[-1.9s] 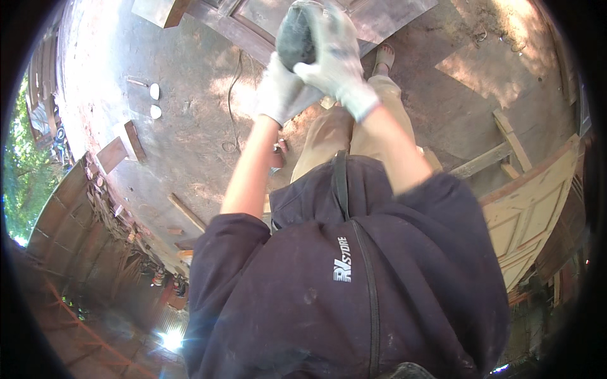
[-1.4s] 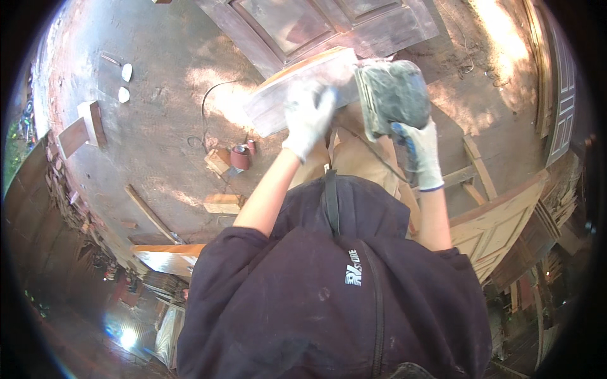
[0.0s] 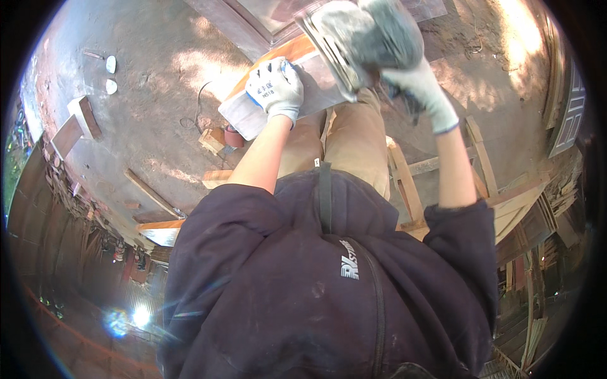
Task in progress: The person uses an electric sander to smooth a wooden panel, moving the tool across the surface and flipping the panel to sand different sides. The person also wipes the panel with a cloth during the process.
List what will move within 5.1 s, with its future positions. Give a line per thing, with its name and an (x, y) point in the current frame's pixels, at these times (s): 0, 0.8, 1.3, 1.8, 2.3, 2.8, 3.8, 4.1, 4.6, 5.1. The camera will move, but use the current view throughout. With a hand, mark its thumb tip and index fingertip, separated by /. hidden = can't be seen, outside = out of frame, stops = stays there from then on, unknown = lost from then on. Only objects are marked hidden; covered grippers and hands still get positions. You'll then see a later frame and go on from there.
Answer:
electric sander: (362, 43) (269, 103) (261, 112) (262, 123) (260, 126) (255, 131) (226, 129) (311, 82) (226, 111) (356, 59)
thick orange wooden panel: (277, 85) (309, 67) stops
left hand: (292, 65)/(288, 61) (259, 101)/(250, 88) (213, 121)/(192, 109) (233, 116)/(206, 106) (248, 139)/(211, 116) (219, 126)/(199, 117) (197, 124)/(196, 122) (303, 75)/(296, 74) (197, 115)/(197, 117) (309, 61)/(303, 60)
right hand: (385, 73)/(388, 54) (280, 149)/(298, 101) (290, 150)/(283, 115) (331, 46)/(334, 41) (346, 102)/(347, 72) (339, 60)/(342, 53) (255, 142)/(235, 109) (361, 112)/(375, 79) (279, 122)/(273, 83) (437, 73)/(432, 55)

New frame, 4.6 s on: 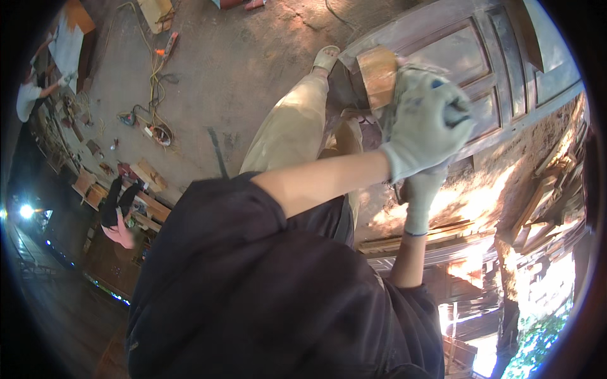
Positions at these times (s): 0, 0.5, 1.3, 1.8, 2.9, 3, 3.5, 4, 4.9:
electric sander: (414, 93) (426, 179) (426, 170) (409, 141) (429, 140) (444, 157) (435, 184) (428, 158) (399, 130)
left hand: (467, 129)/(459, 115) (463, 210)/(460, 198) (463, 187)/(461, 175) (459, 168)/(454, 157) (433, 140)/(433, 115) (448, 166)/(452, 146) (452, 220)/(456, 206) (427, 134)/(425, 109) (374, 80)/(379, 64)
right hand: (400, 154)/(430, 143) (418, 216)/(426, 209) (414, 196)/(439, 178) (417, 181)/(445, 172) (371, 164)/(418, 142) (388, 178)/(431, 161) (400, 210)/(424, 203) (370, 159)/(413, 141) (318, 142)/(362, 125)

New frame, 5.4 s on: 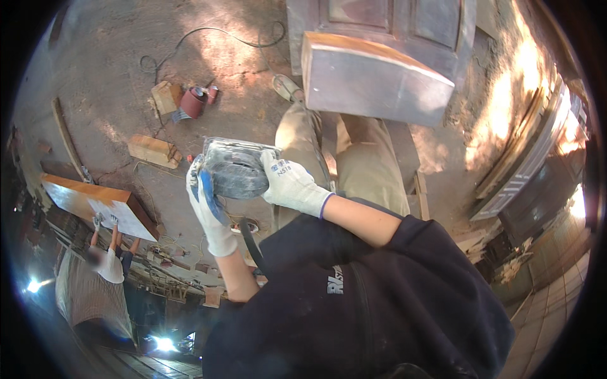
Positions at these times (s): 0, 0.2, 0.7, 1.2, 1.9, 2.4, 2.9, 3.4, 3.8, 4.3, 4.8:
electric sander: (237, 171) (214, 122) outside (436, 29) (450, 39) stops
thick orange wooden panel: (375, 81) (375, 81) (375, 81) (371, 51) (368, 59) (370, 82) (375, 70) (355, 44) (345, 36) (341, 40) (379, 45)
left hand: (205, 181)/(201, 163) (208, 184)/(201, 171) (305, 95)/(284, 79) (329, 66)/(293, 58) (316, 64)/(293, 56) (310, 46)/(312, 51) (301, 51)/(310, 54) (277, 66)/(290, 55) (277, 86)/(294, 66) (284, 95)/(301, 78) (359, 109)/(369, 90)
right hand: (267, 188)/(268, 165) (234, 147)/(246, 128) outside (430, 24)/(431, 25) (419, 30)/(414, 35) (429, 65)/(409, 69) (424, 39)/(407, 46) outside/(366, 0) outside outside (449, 5)/(431, 7)

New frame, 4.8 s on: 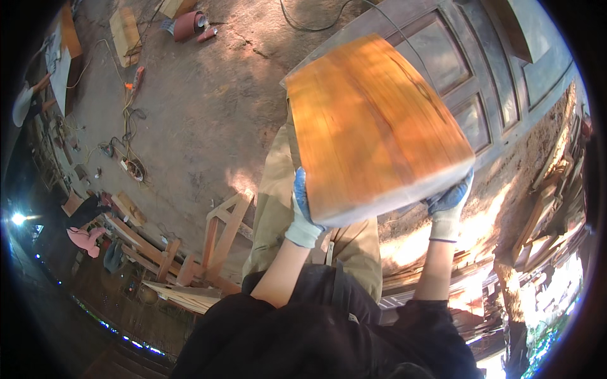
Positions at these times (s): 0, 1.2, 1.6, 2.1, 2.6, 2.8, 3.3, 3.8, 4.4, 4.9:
electric sander: (435, 176) (435, 176) (435, 176) (435, 176) (425, 190) (403, 196) (325, 89) (300, 82) (325, 123) (292, 97)
thick orange wooden panel: (377, 133) (347, 104) (346, 92) (347, 90) (342, 90) (338, 79) stops
left hand: (305, 171)/(330, 161) (291, 140)/(298, 138) (304, 133)/(312, 133) (316, 94)/(302, 75) (365, 124)/(369, 101) (368, 140)/(373, 127) (328, 65)/(318, 56) (297, 49)/(293, 48) (334, 116)/(328, 109) (279, 73)/(273, 69)
right hand: (471, 163)/(454, 148) (382, 156)/(376, 151) (419, 148)/(412, 146) (445, 186)/(444, 171) (434, 200)/(437, 195) (409, 220)/(415, 208) (316, 113)/(332, 108) (292, 105)/(320, 76) (335, 159)/(344, 121) (347, 97)/(338, 76)

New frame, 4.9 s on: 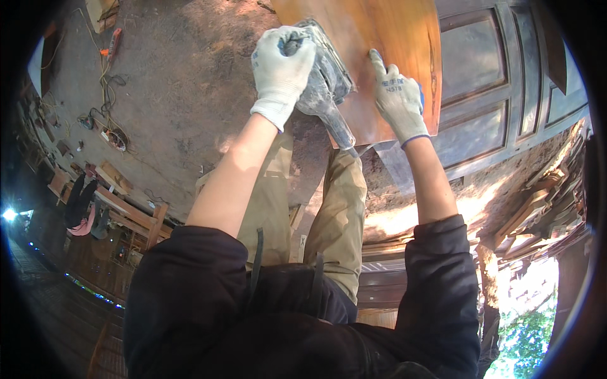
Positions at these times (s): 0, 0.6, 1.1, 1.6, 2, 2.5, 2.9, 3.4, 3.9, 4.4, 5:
electric sander: (321, 76) (336, 95) (328, 73) (320, 50) (333, 124) outside (309, 89) (329, 120) (343, 144) (318, 89) (396, 137)
left hand: (308, 41)/(300, 34) (342, 94)/(336, 89) outside (333, 36)/(326, 43) (364, 154)/(321, 119) outside (353, 129)/(325, 89) outside (373, 170)/(342, 138) (351, 100)/(321, 72) (373, 131)/(335, 97)
right hand: (386, 82)/(377, 53) (347, 155)/(357, 116) (283, 22)/outside (312, 78)/(337, 45) (345, 150)/(362, 129) (259, 1)/outside (318, 105)/(335, 85) (278, 0)/outside (352, 159)/(362, 140) (316, 104)/(329, 79) (383, 150)/(417, 136)

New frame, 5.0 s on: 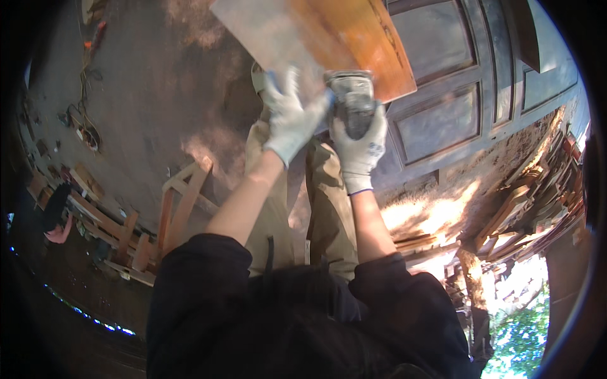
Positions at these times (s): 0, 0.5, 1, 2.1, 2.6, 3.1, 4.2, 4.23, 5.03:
electric sander: (353, 102) (380, 85) (369, 113) (351, 87) (363, 106) (344, 106) (352, 108) (354, 110) (351, 102)
thick orange wooden panel: (318, 43) (300, 30) (285, 48) (294, 46) (341, 49) (333, 51) (335, 56) (335, 59) (335, 53)
left hand: (328, 99)/(287, 67) outside outside outside (408, 71)/(412, 70) (393, 71)/(392, 67) (398, 89)/(387, 72) (399, 92)/(388, 75) (392, 79)/(387, 69)
right hand: (341, 120)/(377, 101) (370, 101)/(408, 91) (343, 133)/(380, 127) (315, 92)/(340, 75) (340, 104)/(358, 88) (328, 103)/(352, 82) (335, 111)/(358, 95) (338, 114)/(361, 99) (326, 120)/(354, 104)

